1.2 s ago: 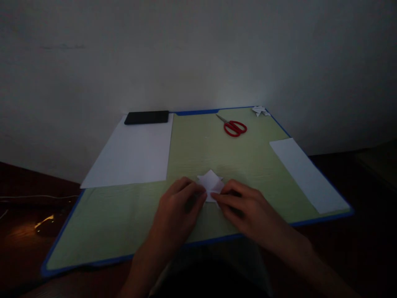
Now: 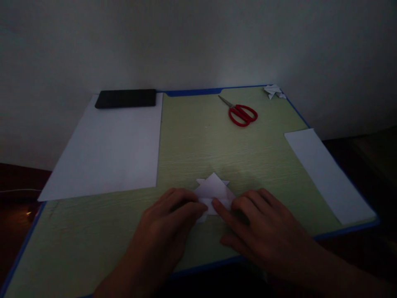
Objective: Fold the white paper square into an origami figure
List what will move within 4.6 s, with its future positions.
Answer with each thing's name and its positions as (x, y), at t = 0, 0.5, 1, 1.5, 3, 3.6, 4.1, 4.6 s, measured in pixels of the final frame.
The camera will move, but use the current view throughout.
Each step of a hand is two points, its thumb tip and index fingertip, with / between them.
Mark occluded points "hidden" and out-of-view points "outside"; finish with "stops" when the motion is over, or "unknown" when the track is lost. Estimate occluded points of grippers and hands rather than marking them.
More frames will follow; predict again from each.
partly folded white origami paper: (213, 197) (213, 198) (211, 198) (210, 197) (214, 210) stops
left hand: (197, 208)/(209, 211) (197, 232)/(213, 220) (212, 248)/(221, 230) (214, 246)/(226, 223) (208, 250)/(215, 222) (201, 238)/(210, 219) (198, 227)/(210, 210) (201, 229)/(212, 214)
right hand: (219, 238)/(213, 204) (227, 228)/(212, 205) (233, 222)/(210, 205) (233, 217)/(210, 204) (232, 219)/(216, 210) (219, 192)/(209, 178) (214, 193)/(215, 188) (218, 200)/(207, 198)

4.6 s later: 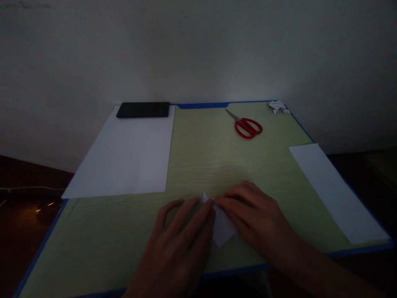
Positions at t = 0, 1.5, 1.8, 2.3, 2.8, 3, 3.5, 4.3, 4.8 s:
left hand: (208, 234)/(218, 221) (209, 235)/(225, 212) (217, 224)/(226, 204) (220, 212)/(223, 203) (217, 207)/(224, 205) (216, 214)/(224, 205) (213, 215)/(222, 200) (210, 212)/(219, 204) (208, 217)/(220, 204)
right hand: (224, 208)/(214, 205) (235, 224)/(218, 207) (228, 217)/(221, 201) (237, 216)/(230, 208) (224, 199)/(222, 199) (223, 198)/(223, 196) (223, 197)/(223, 190) (229, 219)/(215, 199) (223, 214)/(217, 206)

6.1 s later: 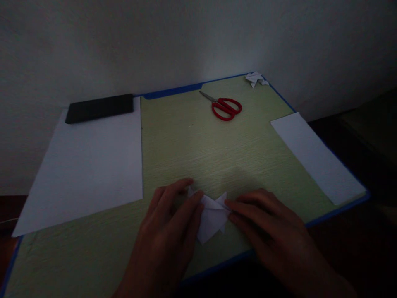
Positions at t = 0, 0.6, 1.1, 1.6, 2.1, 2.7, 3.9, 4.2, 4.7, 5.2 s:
partly folded white origami paper: (210, 215) (216, 211) stops
left hand: (196, 206)/(205, 197) (204, 212)/(214, 192) (203, 217)/(215, 191) (200, 221)/(214, 191) (203, 218)/(215, 189) (202, 219)/(215, 191) (203, 219)/(219, 192) (205, 217)/(218, 193) (204, 219)/(220, 191) (200, 219)/(216, 195)
right hand: (235, 216)/(224, 205) (223, 189)/(217, 182) (222, 187)/(217, 187) (222, 188)/(216, 178) (224, 194)/(216, 191) (227, 195)/(218, 192) (228, 196)/(221, 194) (229, 202)/(217, 197) (228, 199)/(216, 191) (228, 197)/(219, 191)

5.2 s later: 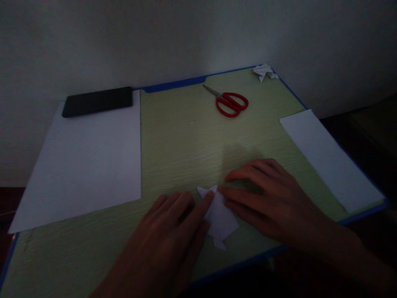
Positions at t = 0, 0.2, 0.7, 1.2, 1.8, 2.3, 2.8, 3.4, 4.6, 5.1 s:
partly folded white origami paper: (218, 216) (218, 217) (217, 217) (217, 217) (217, 218) (216, 218) (215, 218) (216, 219) (209, 213) (210, 214)
left hand: (200, 223)/(218, 199) (200, 224)/(209, 206) (195, 228)/(202, 218) (185, 247)/(210, 223) (190, 251)/(205, 238) (212, 261)/(206, 219) (203, 256)/(206, 226) (212, 270)/(204, 231) (189, 236)/(198, 221) (201, 221)/(219, 208)
right hand: (231, 201)/(221, 193) (236, 200)/(211, 196) (235, 202)/(211, 199) (230, 207)/(211, 201) (229, 210)/(211, 202) (231, 213)/(213, 201) (228, 222)/(208, 205) (230, 220)/(209, 200) (218, 247)/(204, 234) (234, 234)/(210, 230)

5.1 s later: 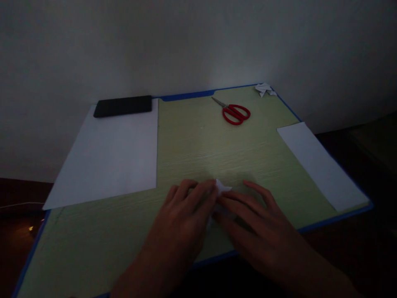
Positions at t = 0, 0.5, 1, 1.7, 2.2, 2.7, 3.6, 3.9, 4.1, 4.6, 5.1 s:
partly folded white origami paper: (215, 202) (225, 202) stops
left hand: (208, 207)/(224, 197) (218, 211)/(219, 201) (216, 212)/(224, 193) (213, 213)/(231, 195) (221, 215)/(233, 197) (220, 211)/(233, 193) (219, 209)/(227, 194) (219, 207)/(226, 192) (219, 206)/(224, 190) (222, 204)/(225, 190) (221, 204)/(224, 191)
right hand: (236, 221)/(216, 216) (234, 209)/(239, 189) (234, 202)/(242, 177) (238, 195)/(237, 189) (242, 200)/(240, 203) (245, 214)/(232, 205) (251, 217)/(232, 208) (248, 215)/(231, 206) (239, 208)/(232, 181) (239, 204)/(225, 188) (235, 212)/(224, 196)

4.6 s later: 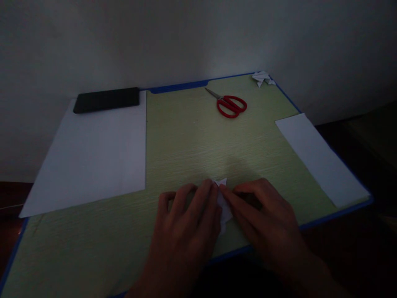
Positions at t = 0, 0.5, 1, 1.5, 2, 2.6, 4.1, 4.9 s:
left hand: (215, 206)/(219, 191) (214, 205)/(218, 191) (212, 209)/(224, 189) (212, 209)/(223, 192) (212, 207)/(215, 189) (214, 206)/(216, 189) (214, 204)/(213, 183) (214, 204)/(217, 185)
right hand: (234, 205)/(219, 188) (230, 213)/(217, 196) (239, 221)/(224, 208) (244, 224)/(228, 212) (242, 226)/(228, 211) (240, 225)/(229, 215) (235, 231)/(229, 223) (240, 230)/(225, 215)

